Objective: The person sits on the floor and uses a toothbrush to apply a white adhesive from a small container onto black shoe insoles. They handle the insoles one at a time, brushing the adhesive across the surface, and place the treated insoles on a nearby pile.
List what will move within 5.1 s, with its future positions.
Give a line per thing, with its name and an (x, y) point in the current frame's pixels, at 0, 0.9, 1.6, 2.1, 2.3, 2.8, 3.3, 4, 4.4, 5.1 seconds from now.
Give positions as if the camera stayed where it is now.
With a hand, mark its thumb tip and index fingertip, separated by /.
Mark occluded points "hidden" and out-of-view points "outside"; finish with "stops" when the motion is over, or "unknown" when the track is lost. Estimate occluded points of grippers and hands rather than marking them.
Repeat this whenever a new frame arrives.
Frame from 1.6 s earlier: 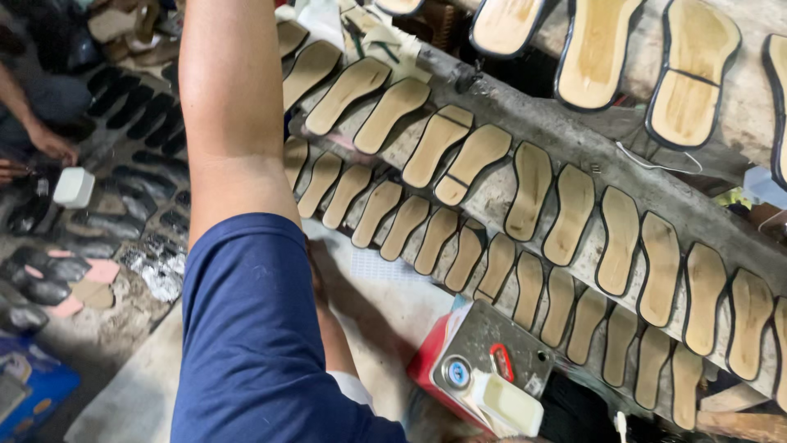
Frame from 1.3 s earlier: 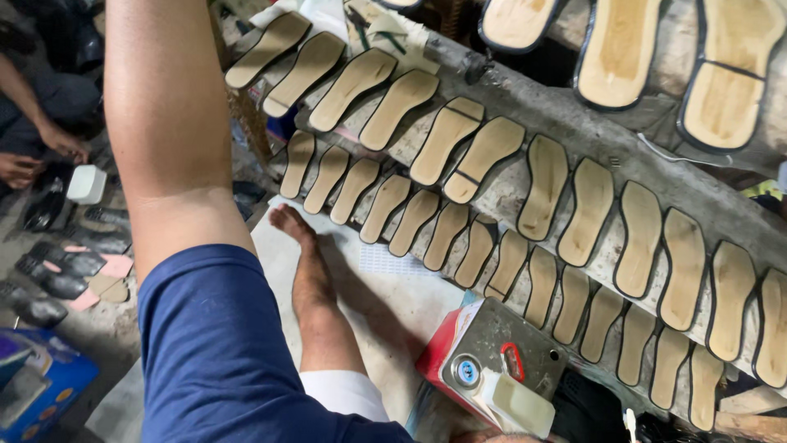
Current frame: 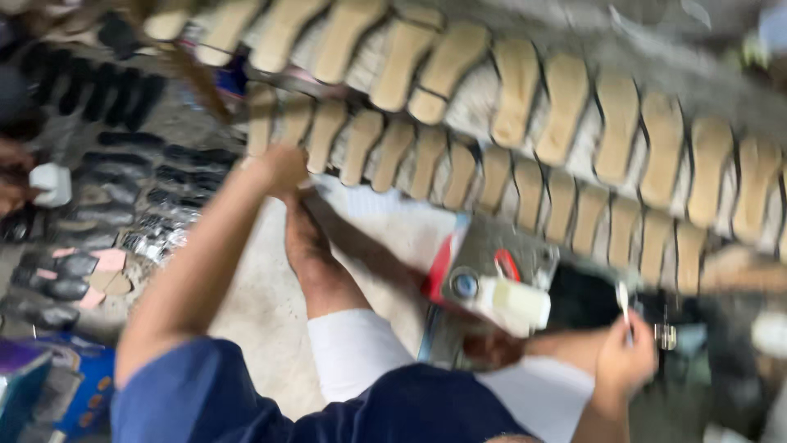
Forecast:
white and blue toothbrush: hidden outside outside outside outside outside outside outside outside (564, 418)
stack of black insoles: hidden outside outside outside outside outside outside outside outside (498, 366)
left hand: (289, 174)/(288, 164) (430, 390)/(426, 384) (430, 381)/(436, 354) (429, 384)/(437, 371) (427, 386)/(436, 368) (439, 391)/(444, 378) (442, 400)/(452, 384) (446, 412)/(458, 383) (526, 432)/(525, 397) (490, 350)/(523, 354)

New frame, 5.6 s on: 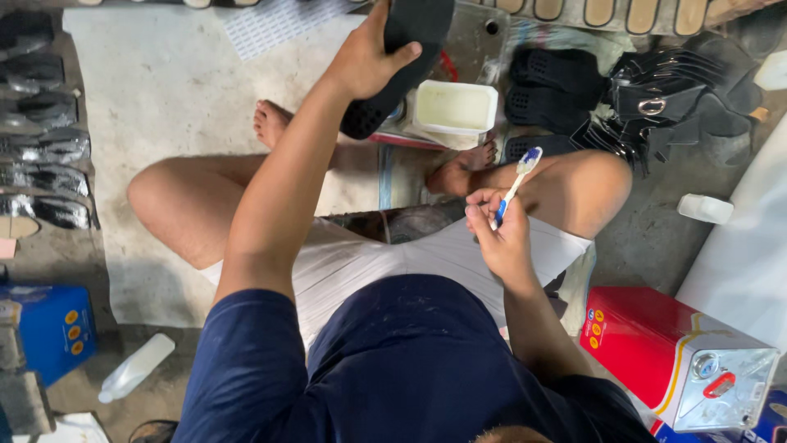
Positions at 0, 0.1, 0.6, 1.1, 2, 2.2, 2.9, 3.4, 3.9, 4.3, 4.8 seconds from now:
white and blue toothbrush: (514, 188) (526, 194) (548, 164) (494, 89) (442, 126) (400, 191) (446, 109) (463, 135) (440, 195) (494, 78) (458, 176)
stack of black insoles: (400, 59) (428, 47) (449, 32) (378, 64) stops
black insole with perforated heel: hidden hidden (457, 20) (301, 125) (392, 185) (392, 186) (387, 194) (381, 195) (373, 165) (396, 161) (389, 155)
left hand: (413, 52)/outside (423, 50)/outside (428, 53)/(426, 6) (289, 152)/(266, 36) (315, 159)/(403, 126) (314, 156)/(408, 131) (289, 161)/(396, 128) (277, 157)/(390, 122) (297, 147)/(367, 123) (319, 157)/(385, 135) (293, 151)/(386, 119)
right hand: (470, 210)/(489, 208) (483, 215)/(501, 214) (536, 193)/(540, 178) (515, 111)/(506, 95) (456, 151)/(452, 137) (434, 186)/(422, 172) (476, 138)/(464, 118) (496, 144)/(485, 129) (479, 185)/(465, 175) (517, 94)/(507, 83) (483, 176)/(477, 163)

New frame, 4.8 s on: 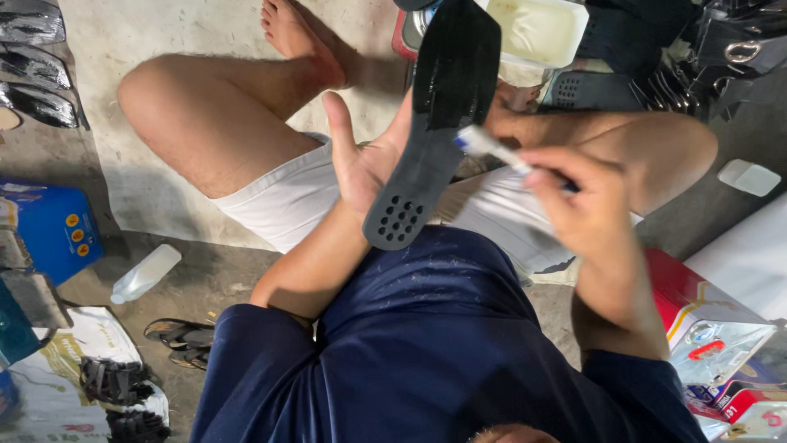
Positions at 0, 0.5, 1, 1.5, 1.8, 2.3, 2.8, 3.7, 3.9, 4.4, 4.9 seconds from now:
white and blue toothbrush: (509, 156) (493, 109) (457, 185) (484, 170) (538, 115) (554, 51) (565, 91) (477, 164) (456, 170) (497, 139) (534, 120)
black insole with perforated heel: (439, 123) (458, 135) (437, 116) (430, 114) (431, 114) (417, 102) (400, 68) (456, 91) (467, 83) (461, 74) (474, 69)
left hand: (317, 99)/(441, 73) (339, 103)/(461, 88) (318, 106)/(420, 50) (302, 99)/(425, 56) (301, 87)/(421, 53) (308, 85)/(414, 61) (275, 75)/(392, 30) (328, 76)/(454, 50) (331, 72)/(467, 47) (304, 81)/(448, 39) (308, 71)/(459, 29)
right hand: (540, 161)/(536, 145) (519, 135)/(510, 119) (478, 191)/(474, 180) (514, 172)/(513, 167) (552, 146)/(551, 130) (565, 63)/(570, 49) (581, 99)/(584, 89) (484, 166)/(488, 157) (485, 167)/(486, 162) (509, 157)/(510, 151) (545, 149)/(552, 139)

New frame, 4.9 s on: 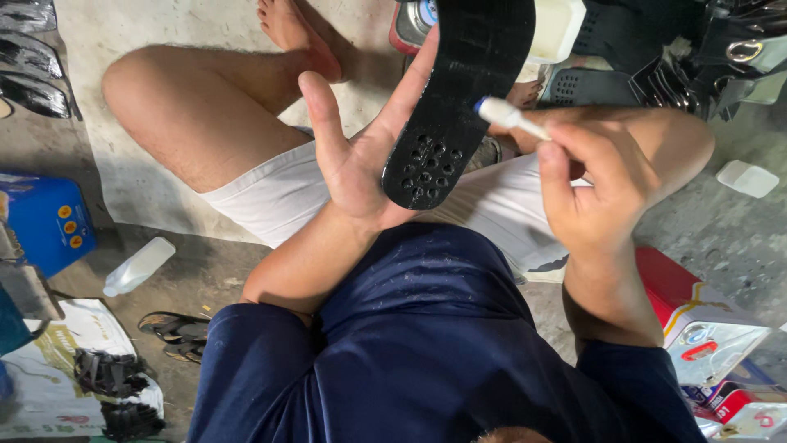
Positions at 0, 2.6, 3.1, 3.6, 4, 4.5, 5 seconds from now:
white and blue toothbrush: (529, 127) (709, 211) (705, 165) (507, 76) (534, 129) (443, 147) (436, 139)
black insole with perforated heel: hidden hidden outside (384, 3) (209, 87) (388, 176) (389, 185)
left hand: (296, 82)/(450, 35) (727, 4)/outside outside unknown
right hand: (541, 156)/(548, 146) (691, 182)/(711, 175) (668, 168)/(698, 167) (526, 100)/(521, 81) (545, 141)/(541, 123) (461, 158)/(461, 143) (458, 156)/(453, 153)

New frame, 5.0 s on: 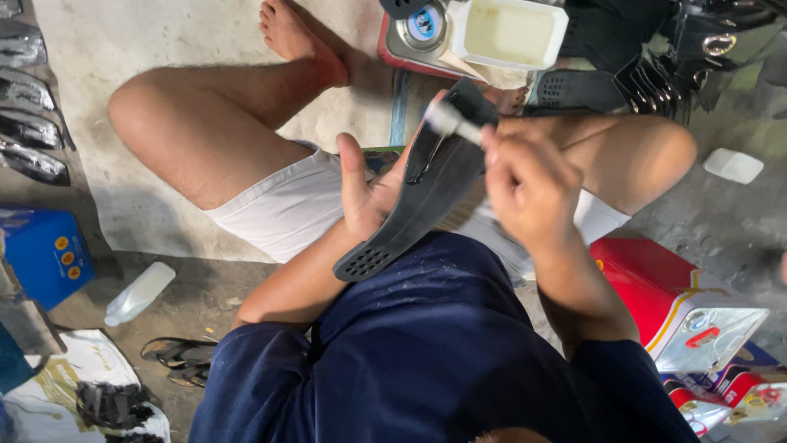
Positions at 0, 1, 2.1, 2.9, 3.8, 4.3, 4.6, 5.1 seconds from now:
white and blue toothbrush: (471, 132) (524, 117) (542, 141) (550, 39) (468, 172) (459, 195) (502, 144) (519, 121)
black insole with perforated heel: (424, 182) (428, 182) (426, 185) (425, 174) (451, 149) (442, 140) (462, 149) (439, 146)
left hand: (330, 136)/(446, 103) (305, 131)/(444, 101) (302, 126)/(441, 98) (356, 142)/(431, 133) (330, 124)/(446, 84) (322, 138)/(418, 74) (337, 129)/(452, 91) (318, 116)/(437, 74)
right hand: (494, 148)/(491, 145) (546, 149)/(543, 130) (577, 147)/(573, 134) (575, 65)/(567, 52) (491, 178)/(484, 165) (475, 203)/(473, 193) (515, 165)/(513, 157) (532, 149)/(530, 139)

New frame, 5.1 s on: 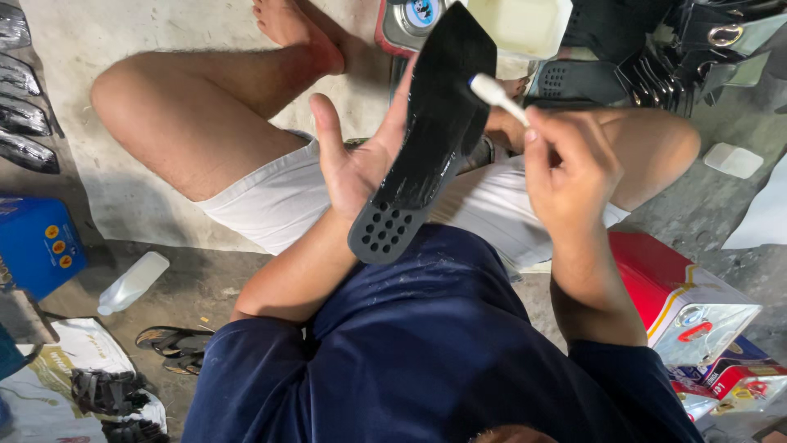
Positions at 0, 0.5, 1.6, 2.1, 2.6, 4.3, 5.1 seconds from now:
white and blue toothbrush: (513, 110) (541, 70) (459, 175) (453, 185) (469, 162) (714, 188) (669, 219)
black insole with perforated heel: (430, 133) (411, 104) (441, 96) (456, 104) (443, 99) hidden hidden
left hand: (304, 98)/(430, 57) (311, 82)/(407, 61) (315, 110)/(420, 68) (330, 96)/(449, 67) (293, 104)/(429, 62) unknown
right hand: (525, 139)/(523, 128) (561, 99)/(555, 88) (480, 174)/(478, 164) (477, 181)/(475, 176) (492, 171)/(488, 162) (705, 164)/(723, 164) (659, 193)/(690, 197)

